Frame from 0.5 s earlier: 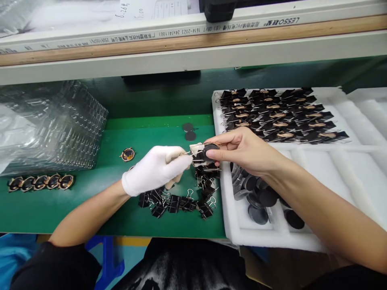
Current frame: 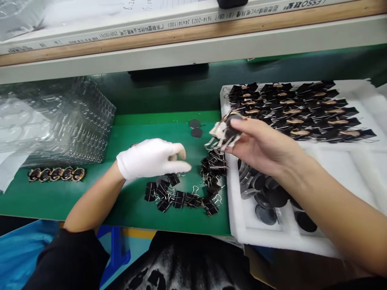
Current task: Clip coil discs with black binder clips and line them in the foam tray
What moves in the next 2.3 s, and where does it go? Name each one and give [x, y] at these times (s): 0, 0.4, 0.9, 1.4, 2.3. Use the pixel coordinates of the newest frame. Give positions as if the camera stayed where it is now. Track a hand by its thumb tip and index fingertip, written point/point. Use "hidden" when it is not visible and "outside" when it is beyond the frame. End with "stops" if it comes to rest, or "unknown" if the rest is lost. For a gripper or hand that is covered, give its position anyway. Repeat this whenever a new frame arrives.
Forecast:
copper coil disc with dark round pads: [233, 124] [215, 134] [198, 164] [204, 149] [212, 145]
binder clip with white tape: [222, 135] [211, 146] [205, 152] [199, 158] [206, 157]
black binder clip: [174, 177] [188, 138] [196, 148] [188, 137] [206, 137]
left hand: [188, 169]/[184, 164] [185, 139]/[178, 147] [192, 120]/[185, 138] [192, 84]/[179, 122] [212, 91]/[195, 115]
right hand: [222, 121]/[221, 124] [210, 132]/[203, 134] [191, 168]/[179, 158] [198, 153]/[192, 151] [200, 149]/[222, 155]

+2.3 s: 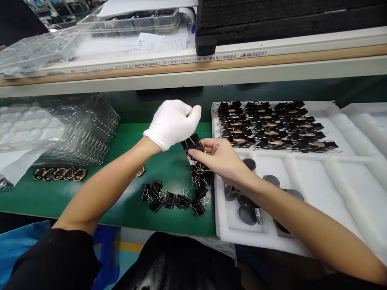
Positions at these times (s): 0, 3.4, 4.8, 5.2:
copper coil disc: [140, 171] [148, 164] [196, 160] [177, 144]
dark grey round pad: hidden [238, 163] [196, 160] [177, 143]
black binder clip: hidden [156, 190] [173, 156] [160, 145]
left hand: [197, 107]/[183, 125] [150, 169]/[145, 162] [169, 151]/[163, 154] [154, 137]/[151, 148]
right hand: [187, 152]/[205, 157] [234, 161]/[235, 158] [190, 162]/[191, 160] [173, 144]/[175, 143]

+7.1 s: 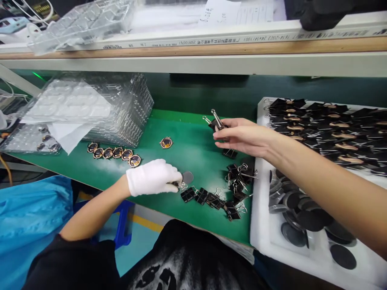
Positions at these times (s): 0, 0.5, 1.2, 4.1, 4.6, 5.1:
copper coil disc: [219, 129] [211, 136] [207, 136] hidden hidden hidden
black binder clip: [217, 122] [219, 135] [216, 136] hidden hidden hidden
black binder clip: [178, 184] [196, 135] [195, 134] hidden hidden hidden
copper coil disc: [166, 143] [166, 143] [166, 143] [186, 148] [188, 146] [186, 144]
dark grey round pad: [187, 176] [187, 176] [187, 176] [187, 176] [189, 164] [186, 143]
left hand: [177, 190]/[176, 187] [194, 125]/[189, 141] [193, 109]/[186, 114] [186, 155]/[186, 140] [192, 167]/[191, 157] [190, 147]/[187, 134]
right hand: [212, 137]/[217, 126] [211, 134]/[219, 129] [211, 142]/[209, 134] unknown

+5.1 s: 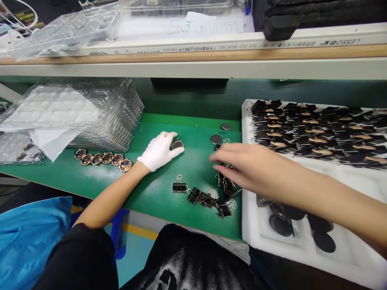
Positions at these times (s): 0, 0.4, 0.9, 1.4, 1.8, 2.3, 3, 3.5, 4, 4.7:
copper coil disc: [177, 147] [177, 146] [191, 143] [189, 145] [186, 148] [182, 148] [181, 147] [176, 142] [185, 141] [184, 136]
dark grey round pad: [177, 145] [178, 145] [192, 143] [189, 145] [187, 149] [183, 148] [182, 147] [178, 142] [186, 142] [185, 135]
black binder clip: [180, 187] [180, 187] [176, 166] [173, 147] [174, 148] [174, 148] [174, 147] [168, 142] [176, 142] [176, 139]
black binder clip: hidden hidden hidden hidden hidden hidden [201, 146] [191, 140] [193, 139] [189, 130]
left hand: [181, 149]/[178, 137] [179, 172]/[176, 168] [180, 153]/[175, 156] [171, 117]/[168, 125] [169, 122]/[164, 124] [168, 122]/[165, 126] [174, 134]/[170, 149] [166, 129]/[167, 143] [174, 132]/[173, 145] [176, 131]/[173, 146]

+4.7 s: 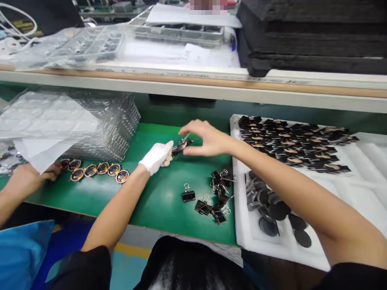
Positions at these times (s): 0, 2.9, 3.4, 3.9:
bunch of copper coil discs: [97, 169] [119, 174] [157, 164] [164, 152]
copper coil disc: hidden [133, 170] [169, 164] [184, 154]
left hand: [174, 141]/[171, 156] [111, 177]/[102, 163] [166, 170]/[156, 153] [188, 159]/[181, 153]

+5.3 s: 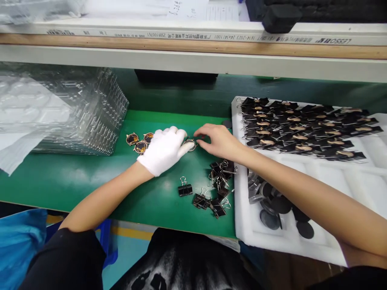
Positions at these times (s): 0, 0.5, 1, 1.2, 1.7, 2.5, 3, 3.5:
copper coil disc: [190, 145] [189, 147] [210, 133] [222, 140] [237, 149] [253, 128] [227, 152] [225, 162]
dark grey round pad: hidden [191, 145] [216, 132] [230, 141] [243, 147] [261, 128] [235, 153] [230, 164]
black binder clip: [185, 189] [183, 140] [204, 129] [213, 133] [231, 160] [272, 112] [242, 141] [237, 157]
black binder clip: hidden hidden hidden hidden hidden hidden [223, 126] [221, 144]
left hand: [193, 149]/[182, 142] [181, 136]/[172, 152] [202, 130]/[190, 140] [208, 140]/[192, 146] [213, 164]/[195, 168] [226, 180]/[232, 168] [218, 133]/[209, 136] [213, 153]/[196, 155]
right hand: [198, 142]/[192, 138] [189, 154]/[189, 144] [211, 145]/[208, 134] [223, 156]/[217, 140] [239, 154]/[231, 148] [260, 127]/[251, 114] [238, 153]/[234, 142] [227, 174]/[227, 158]

